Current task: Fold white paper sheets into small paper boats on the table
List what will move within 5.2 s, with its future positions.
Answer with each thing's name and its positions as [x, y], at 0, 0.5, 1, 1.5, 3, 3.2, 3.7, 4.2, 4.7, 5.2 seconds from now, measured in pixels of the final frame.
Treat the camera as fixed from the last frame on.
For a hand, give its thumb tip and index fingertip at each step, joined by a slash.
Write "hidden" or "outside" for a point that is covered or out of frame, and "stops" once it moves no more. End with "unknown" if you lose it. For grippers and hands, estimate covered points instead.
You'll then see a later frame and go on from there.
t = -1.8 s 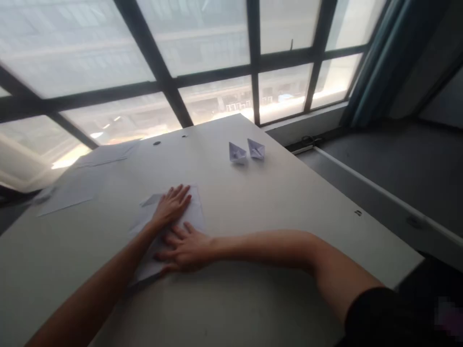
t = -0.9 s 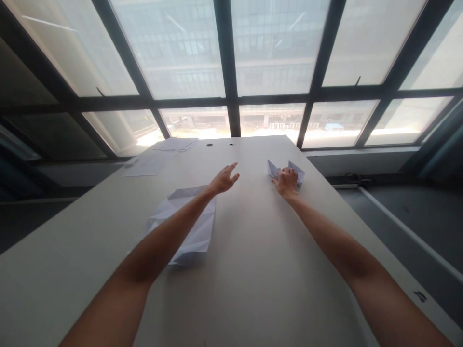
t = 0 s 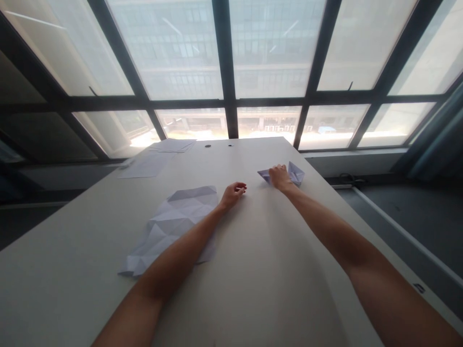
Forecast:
white paper boat sheet: [268, 176] [247, 193] [255, 203] [258, 200] [254, 201] [252, 202] [253, 202] [255, 205] [256, 207] [259, 190]
left hand: [245, 189]/[246, 187] [246, 185]/[249, 182] [253, 193]/[255, 199] [255, 194]/[254, 190] [247, 191]/[248, 187] [246, 191]/[248, 188] [249, 192]/[249, 189] [249, 193]/[251, 189] [249, 194]/[251, 190] [238, 181]/[238, 176]
right hand: [271, 175]/[269, 177] [248, 191]/[247, 191] [258, 191]/[259, 192] [268, 189]/[267, 192] [265, 187]/[264, 191] [265, 187]/[271, 185] [267, 186]/[267, 187] [274, 182]/[271, 189] [272, 187]/[271, 189] unknown

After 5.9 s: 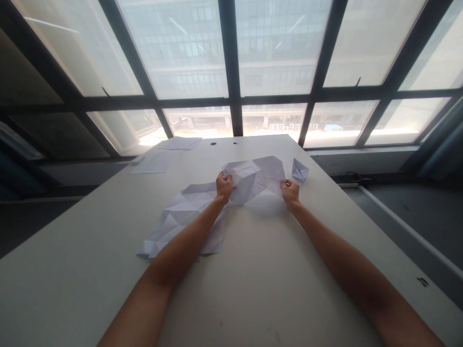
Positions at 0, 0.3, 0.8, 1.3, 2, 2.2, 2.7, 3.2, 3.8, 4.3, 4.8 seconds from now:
white paper boat sheet: [255, 181] [256, 178] [228, 187] [188, 218] [188, 221] [188, 218] [186, 223] [194, 224] [195, 228] [192, 229] [176, 220]
left hand: [231, 175]/[231, 173] [230, 168]/[225, 156] [189, 185]/[189, 174] [118, 231]/[126, 227] [125, 243]/[130, 236] [123, 244]/[129, 235] [130, 240]/[131, 242] [190, 195]/[189, 187] [199, 200]/[199, 190] [236, 176]/[234, 171] [253, 173]/[256, 175]
right hand: [280, 181]/[280, 183] [288, 175]/[287, 178] [254, 174]/[256, 174] [190, 181]/[192, 176] [165, 232]/[174, 224] [159, 232]/[166, 225] [178, 243]/[174, 239] [190, 244]/[185, 237] [195, 225]/[196, 211] [199, 228]/[198, 208] [289, 155]/[287, 155]

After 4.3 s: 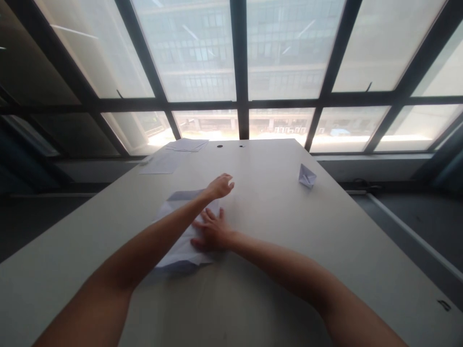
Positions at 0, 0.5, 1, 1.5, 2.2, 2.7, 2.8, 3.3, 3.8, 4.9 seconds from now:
white paper boat sheet: [188, 234] [172, 226] stops
white paper boat sheet: [307, 176] [302, 175] [289, 172] [248, 195] [246, 199] [252, 205] [254, 205] [252, 204] [257, 200] [259, 195]
left hand: [233, 185]/[232, 179] [251, 182]/[254, 184] [251, 179]/[252, 179] [248, 185]/[247, 186] [245, 187]/[243, 189] [252, 194]/[255, 193] [252, 194]/[255, 192] [252, 195]/[253, 182] [248, 188]/[248, 187] [245, 183]/[246, 184]
right hand: [190, 242]/[191, 219] [289, 165]/[287, 164] [294, 173]/[295, 175] [256, 193]/[258, 196] [252, 195]/[252, 193] [252, 195]/[252, 197] [253, 195]/[252, 197] [264, 187]/[263, 189] [273, 183]/[273, 188] [282, 179]/[280, 182]

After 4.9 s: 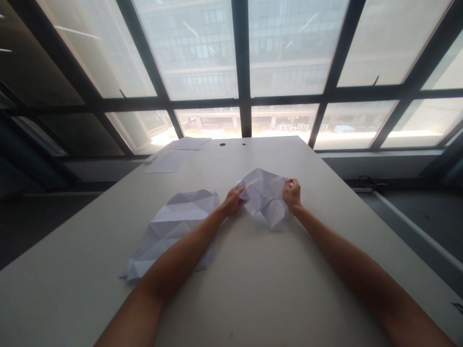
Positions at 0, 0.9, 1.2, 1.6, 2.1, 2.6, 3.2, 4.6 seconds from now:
white paper boat sheet: [263, 197] [260, 183] [266, 181] [268, 178] [269, 188] [268, 191] [274, 216] [263, 213]
left hand: [247, 184]/[249, 185] [243, 181]/[245, 183] [255, 194]/[245, 179] [249, 190]/[233, 174] [239, 192]/[247, 189] [250, 198]/[251, 191] [256, 204]/[254, 200] [252, 195]/[251, 186]
right hand: [288, 179]/[286, 182] [277, 187]/[279, 185] [285, 180]/[286, 182] [286, 180]/[286, 181] [296, 181]/[296, 182] [289, 189]/[288, 172] [268, 208]/[263, 208] [268, 198]/[267, 190]

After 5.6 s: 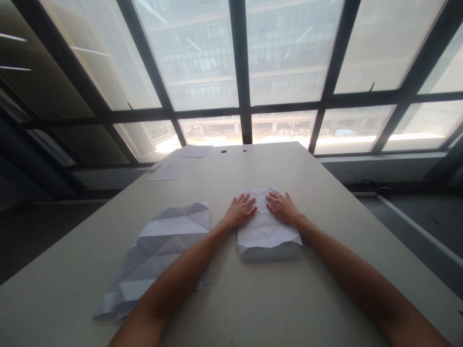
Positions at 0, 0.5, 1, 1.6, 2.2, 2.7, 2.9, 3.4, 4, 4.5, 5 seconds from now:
white paper boat sheet: [266, 222] [267, 224] [267, 224] [268, 223] [270, 223] [264, 218] [265, 213] [265, 211] [271, 210] [266, 213] [269, 213]
left hand: [256, 208]/[255, 199] [255, 201]/[254, 199] [255, 210]/[256, 201] [259, 214]/[258, 200] [261, 216]/[262, 203] [257, 210]/[257, 201] [259, 212]/[259, 203] [263, 221]/[262, 203] unknown
right hand: [268, 205]/[265, 197] [269, 206]/[266, 197] [271, 206]/[268, 199] [272, 207]/[270, 198] [274, 203]/[276, 193] [265, 212]/[268, 202] [268, 209]/[271, 199] [266, 212]/[265, 201] [281, 202]/[285, 193] [262, 218]/[262, 202] [272, 209]/[275, 196]

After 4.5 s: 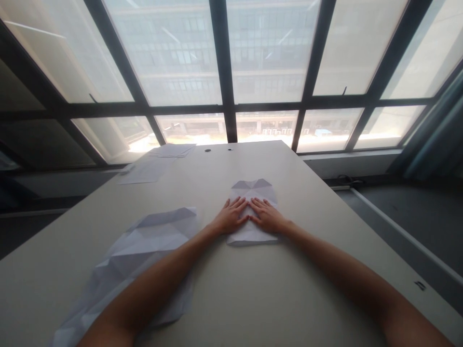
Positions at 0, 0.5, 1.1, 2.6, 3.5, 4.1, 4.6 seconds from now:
white paper boat sheet: [253, 211] [257, 211] [255, 211] [252, 211] [250, 206] [250, 200] [255, 206]
left hand: [249, 216]/[250, 201] [249, 215]/[251, 203] [247, 211]/[245, 200] [242, 203]/[242, 204] [232, 192]/[230, 200] [230, 192]/[227, 189] [245, 209]/[248, 201]
right hand: [250, 216]/[249, 201] [259, 207]/[262, 194] [259, 209]/[259, 196] [259, 205]/[259, 203] [265, 193]/[267, 186] [266, 191]/[266, 192] [264, 199]/[264, 189]

